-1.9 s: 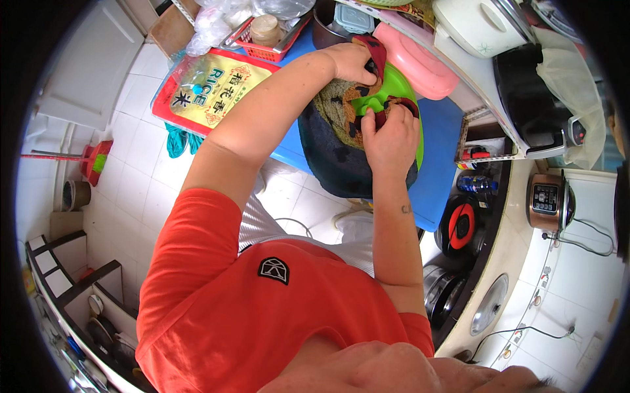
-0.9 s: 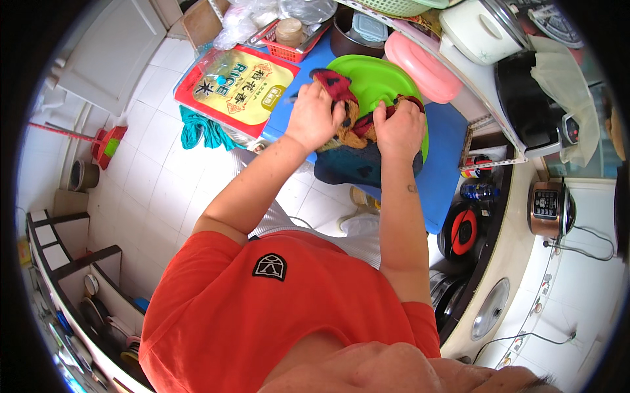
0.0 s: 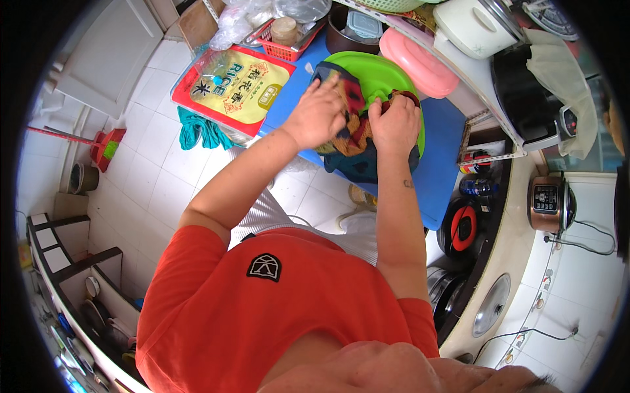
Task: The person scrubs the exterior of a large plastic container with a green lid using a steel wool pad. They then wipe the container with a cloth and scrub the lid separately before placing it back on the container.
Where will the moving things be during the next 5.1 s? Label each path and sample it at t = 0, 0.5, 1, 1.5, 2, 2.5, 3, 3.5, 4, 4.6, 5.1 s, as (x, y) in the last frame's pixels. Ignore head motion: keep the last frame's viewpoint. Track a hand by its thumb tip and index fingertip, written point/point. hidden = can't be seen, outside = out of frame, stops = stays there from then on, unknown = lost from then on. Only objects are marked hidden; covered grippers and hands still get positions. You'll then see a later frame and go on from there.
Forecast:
multicolored patterned cloth: (352, 133) (350, 123) (348, 128) (347, 121) (350, 132) (360, 144) (359, 138) (349, 124) (352, 124) (351, 120) (357, 138)
left hand: (337, 112)/(340, 94) (360, 86)/(364, 61) (360, 92)/(365, 62) (388, 92)/(395, 84) (351, 93)/(342, 91) (353, 130)/(354, 115) (357, 119)/(347, 104) (370, 90)/(389, 75) (388, 89)/(392, 72) (387, 86)/(398, 76) (360, 118)/(349, 95)

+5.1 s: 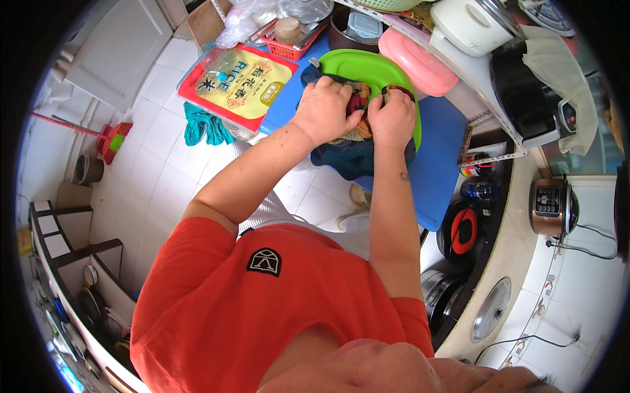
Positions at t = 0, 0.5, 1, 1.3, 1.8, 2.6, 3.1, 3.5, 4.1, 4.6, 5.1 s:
multicolored patterned cloth: (354, 133) (356, 138) (352, 133) (344, 119) (347, 128) (346, 120) (347, 121) (348, 120) (348, 120) (356, 129) (365, 156)
left hand: (358, 113)/(348, 91) (358, 117)/(349, 89) (348, 144)/(331, 107) (350, 83)/(327, 53) (346, 110)/(319, 72) (364, 93)/(359, 67) (359, 93)/(353, 67) (362, 92)/(354, 71) (356, 90)/(346, 73) (351, 119)/(346, 96) (346, 200)/(353, 177)
right hand: (381, 96)/(390, 96) (382, 96)/(391, 97) (382, 97)/(391, 98) (381, 94)/(391, 94) (381, 97)/(392, 97) (380, 95)/(391, 95) (380, 97)/(390, 96) (381, 96)/(391, 95) (378, 95)/(389, 94) (382, 95)/(390, 95) (407, 97)/(409, 94)

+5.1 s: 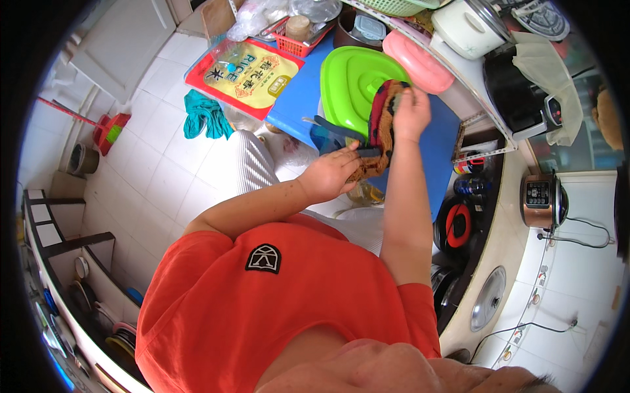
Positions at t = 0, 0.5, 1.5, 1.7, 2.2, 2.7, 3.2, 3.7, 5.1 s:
multicolored patterned cloth: (369, 142) (361, 164) (356, 156) (347, 140) (347, 155) (335, 157) (335, 161) (350, 165) (334, 166)
plastic container with green lid: (364, 90) (369, 99) (368, 98) (366, 98) (365, 99) (368, 102) (368, 103) (373, 106) (375, 108)
left hand: (352, 184)/(358, 161) (335, 158)/(333, 128) (331, 156)/(337, 119) (324, 148)/(304, 103) (317, 149)/(324, 105) (319, 152)/(328, 109) (320, 144)/(332, 112) (318, 142)/(330, 110) (312, 145)/(324, 110)
right hand: (408, 90)/(410, 88) (416, 135)/(418, 125) (361, 109)/(354, 99) (334, 116)/(329, 99) (364, 161)/(355, 146) (347, 150)/(345, 133) (354, 156)/(355, 142) (399, 155)/(401, 145) (366, 153)/(364, 144)

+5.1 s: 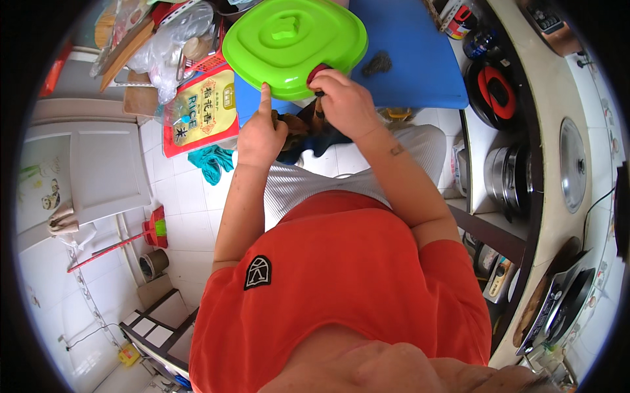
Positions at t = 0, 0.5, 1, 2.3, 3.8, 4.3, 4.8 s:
multicolored patterned cloth: (310, 126) (310, 127) (313, 124) (286, 105) (280, 87) (320, 105) (360, 134)
plastic container with green lid: (294, 47) (296, 45) (292, 45) (286, 39) (257, 48) (261, 60) (280, 56)
left hand: (278, 123)/(262, 88) (280, 125)/(264, 88) (282, 124)/(264, 87) (208, 86)/(196, 80) (246, 56)/(228, 52) (312, 128)/(301, 105) (355, 140)/(356, 114)
right hand: (327, 91)/(316, 85) (318, 98)/(306, 93) (329, 89)/(318, 80) (308, 57)/(310, 24) (297, 65)/(291, 45) (303, 65)/(299, 42) (351, 141)/(355, 110)

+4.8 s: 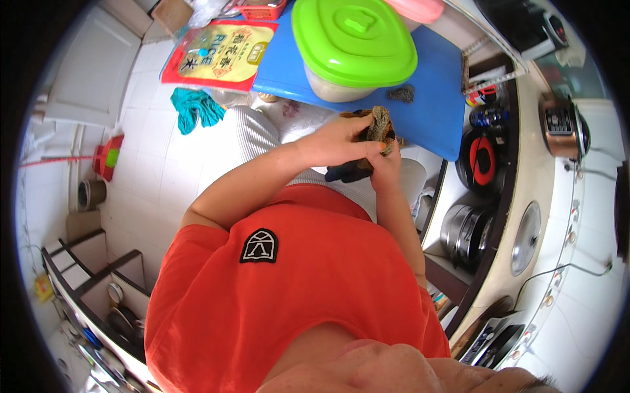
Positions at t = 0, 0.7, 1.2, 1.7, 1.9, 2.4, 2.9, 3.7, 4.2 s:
multicolored patterned cloth: (372, 142) (377, 66) (389, 63) (445, 102) (440, 115) stops
plastic container with green lid: (352, 43) (363, 36) (357, 36) (360, 49) (358, 50) (356, 47) (362, 48) (363, 48) (358, 52)
steel wool pad: (401, 93) (401, 93) (401, 93) (401, 93) (401, 93) (379, 79) (371, 74) (366, 80) (363, 98)
left hand: (378, 146)/(383, 125) (355, 46)/(363, 29) (353, 43)/(361, 30) (351, 43)/(360, 31) (349, 42)/(358, 30) (352, 39)/(357, 26) (360, 42)/(365, 28) (359, 42)/(365, 30) (333, 52)/(355, 43)
right hand: (364, 145)/(377, 121) (347, 72)/(384, 56) (397, 72)/(413, 71) (452, 96)/(470, 95) (404, 91)/(409, 83) (377, 78)/(382, 75) (374, 71)/(376, 67) (371, 71)/(370, 68) (360, 100)/(365, 92)

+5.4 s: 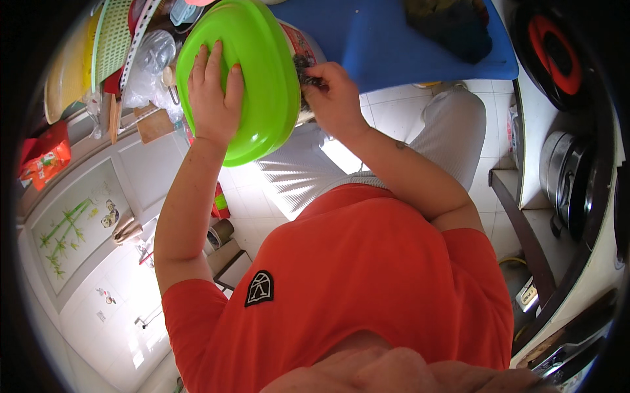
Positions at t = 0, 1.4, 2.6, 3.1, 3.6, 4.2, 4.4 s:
plastic container with green lid: (244, 81) (251, 69) (250, 66) (242, 79) (247, 68) (253, 56) (246, 62)
steel wool pad: (306, 79) (307, 24) (320, 95) (314, 107) (304, 15) outside (311, 76)
left hand: (237, 70)/(221, 44) (240, 61)/(223, 36) (256, 74)/(238, 37) (290, 94)/(268, 43) unknown
right hand: (308, 86)/(310, 74) (310, 30)/(303, 23) (324, 63)/(328, 51) (317, 82)/(319, 64) (299, 2)/outside outside (305, 64)/(309, 52)

